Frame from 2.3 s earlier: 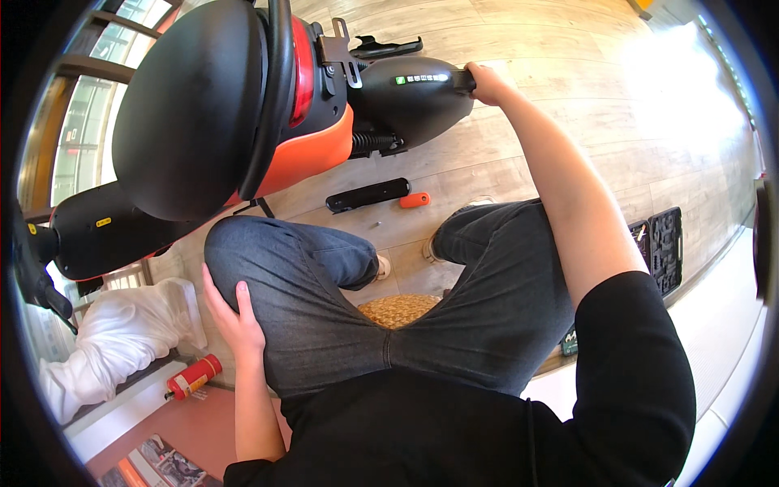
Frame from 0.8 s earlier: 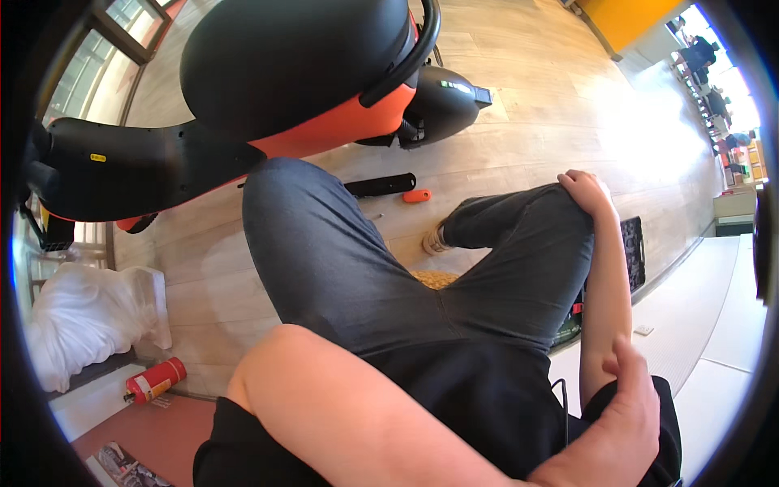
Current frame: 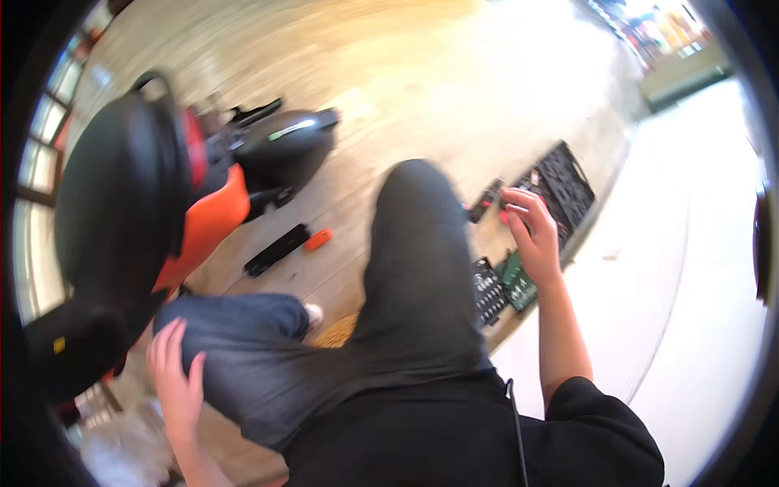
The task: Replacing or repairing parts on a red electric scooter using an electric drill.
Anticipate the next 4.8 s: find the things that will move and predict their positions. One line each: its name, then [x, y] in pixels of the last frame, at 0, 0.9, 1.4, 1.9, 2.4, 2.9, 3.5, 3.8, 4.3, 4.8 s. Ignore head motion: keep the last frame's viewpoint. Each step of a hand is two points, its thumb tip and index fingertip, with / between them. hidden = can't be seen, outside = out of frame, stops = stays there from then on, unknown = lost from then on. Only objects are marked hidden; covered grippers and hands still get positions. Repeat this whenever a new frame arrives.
small silver screw: [293, 275] [293, 275] [293, 275] [293, 275] hidden hidden [262, 256] [270, 266] [262, 258] [303, 229]
left hand: [206, 359]/[189, 324] [322, 442]/[252, 435] [236, 438]/[199, 416] [211, 406]/[159, 394] [197, 428]/[174, 441] [210, 434]/[170, 427] [207, 430]/[173, 429] [205, 420]/[175, 419] [203, 409]/[173, 405] [298, 447]/[300, 438]
right hand: [509, 220]/[506, 200] [449, 197]/[443, 197] [327, 201]/[330, 195] [314, 258]/[313, 257] [313, 261]/[312, 259] [297, 247]/[298, 246] [269, 236]/[271, 235] [277, 241]/[277, 243] [273, 241]/[275, 244] [326, 210]/[318, 213]

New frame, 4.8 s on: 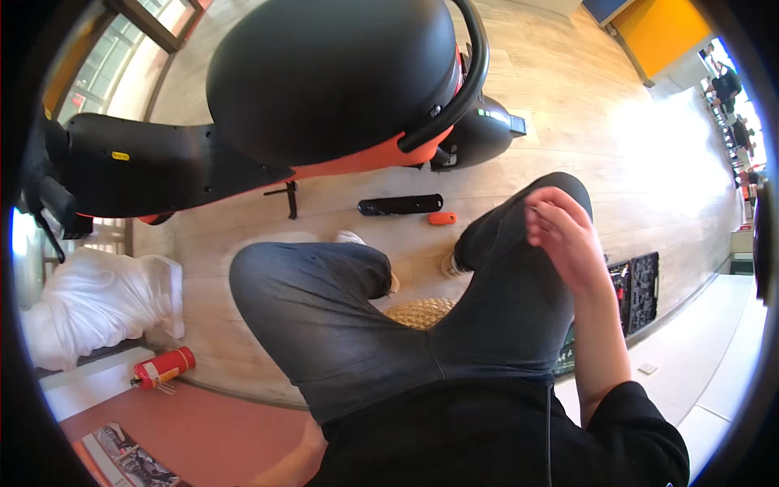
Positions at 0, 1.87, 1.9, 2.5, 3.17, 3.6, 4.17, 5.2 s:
small silver screw: [533, 208] hidden hidden hidden hidden hidden [452, 221] [421, 167]
left hand: [312, 392]/[316, 384] [230, 106]/[259, 100] [231, 107]/[260, 102] [238, 100]/[266, 98] [205, 169]/[211, 160] [239, 8]/outside [329, 34]/[320, 3] unknown
right hand: [539, 203]/[528, 202] [457, 48]/[446, 62] [457, 48]/[445, 61] [451, 53]/[441, 54] [573, 176]/[567, 175] [523, 195]/[521, 203] [457, 226]/[456, 221] [415, 166]/[416, 161]

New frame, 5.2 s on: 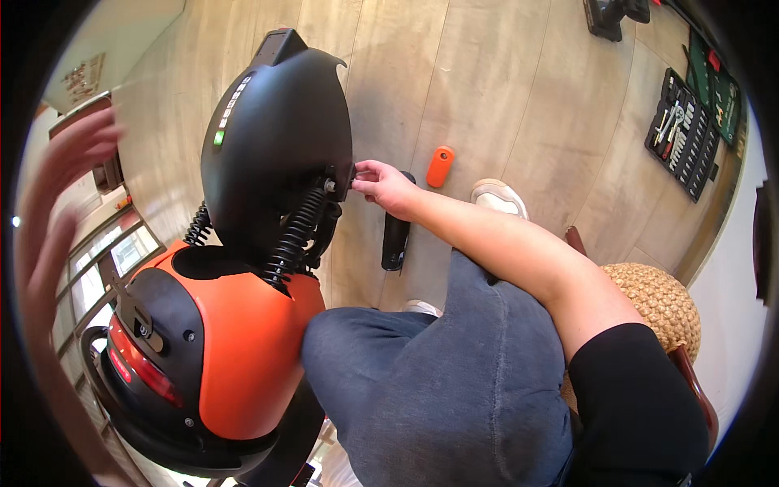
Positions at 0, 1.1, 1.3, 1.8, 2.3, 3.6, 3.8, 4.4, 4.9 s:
black rear fender: [275, 140] [259, 154] [260, 153] [256, 157] [260, 160] [271, 153] [267, 154] [252, 162] [255, 157]
small silver screw: [353, 180] [371, 185] [368, 186] [370, 153] [372, 172] [364, 177] stops
right hand: [351, 185]/[348, 174] [370, 185]/[368, 164] [368, 189]/[365, 165] [368, 157]/[367, 133] [371, 178]/[368, 161] [364, 179]/[369, 171] [363, 180]/[366, 172] [369, 178]/[371, 167] [366, 177]/[368, 165]

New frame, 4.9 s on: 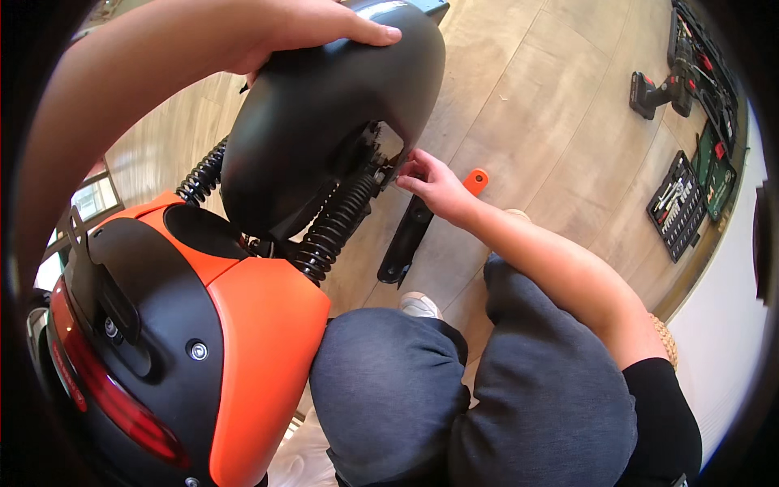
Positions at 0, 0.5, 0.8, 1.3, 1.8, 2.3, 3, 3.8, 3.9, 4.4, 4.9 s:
black rear fender: [331, 110] [340, 112] [341, 115] [345, 113] [367, 118] [355, 140] stops
left hand: [405, 39]/[348, 15] [351, 85]/[305, 24] [322, 106]/[290, 29] [318, 103]/[344, 0] [345, 116]/[370, 13] [409, 111]/[394, 58] [412, 359]/[413, 334] [352, 268]/[311, 242] [356, 268]/[312, 242] [356, 265]/[312, 230] [347, 262]/[304, 230]
right hand: [396, 179]/[399, 167] [398, 181]/[398, 160] [396, 186]/[396, 170] [524, 214]/[526, 194] [610, 370]/[624, 353] [611, 361]/[625, 344] [524, 322]/[528, 303] [326, 227]/[317, 225] [315, 218]/[309, 209] [303, 194]/[301, 182] [313, 192]/[308, 181]

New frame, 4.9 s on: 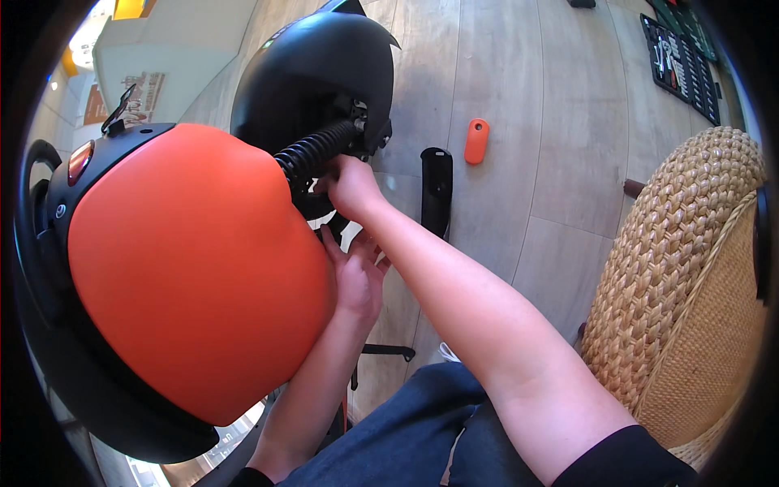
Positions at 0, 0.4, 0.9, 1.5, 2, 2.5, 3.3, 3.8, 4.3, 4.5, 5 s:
left hand: [364, 238]/[324, 226] [366, 239]/[327, 228] [344, 245]/[360, 228] [421, 370]/[427, 330] unknown
right hand: [323, 178]/[318, 172] [309, 190]/[312, 180] [300, 190]/[304, 184] [290, 184]/[291, 177] [300, 176]/[296, 172] [284, 180]/[287, 176] [396, 167]/[394, 164] [366, 135]/[378, 123] [368, 139]/[384, 123] [371, 143]/[384, 126] [369, 140]/[379, 114]

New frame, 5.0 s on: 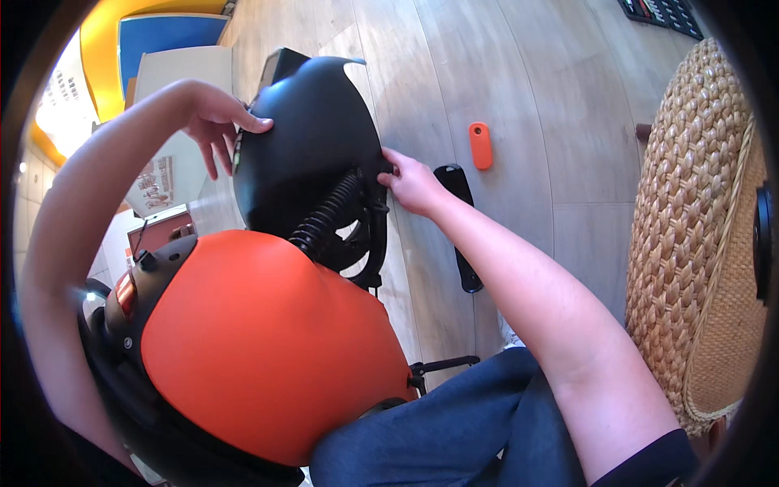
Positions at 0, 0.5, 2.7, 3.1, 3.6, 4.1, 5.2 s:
black rear fender: [307, 136] [311, 139] [311, 148] [308, 149] stops
left hand: [271, 123]/[260, 144] [295, 87]/[262, 116] [300, 94]/[271, 123] [294, 94]/[263, 126] [302, 97]/[266, 127] [305, 93]/[264, 125] [309, 121]/[275, 132]
right hand: [380, 177]/[381, 149] [384, 174]/[384, 144] [349, 267]/[349, 232] [340, 275]/[351, 248] [351, 264]/[354, 249] [350, 267]/[352, 239] [359, 264]/[366, 240]

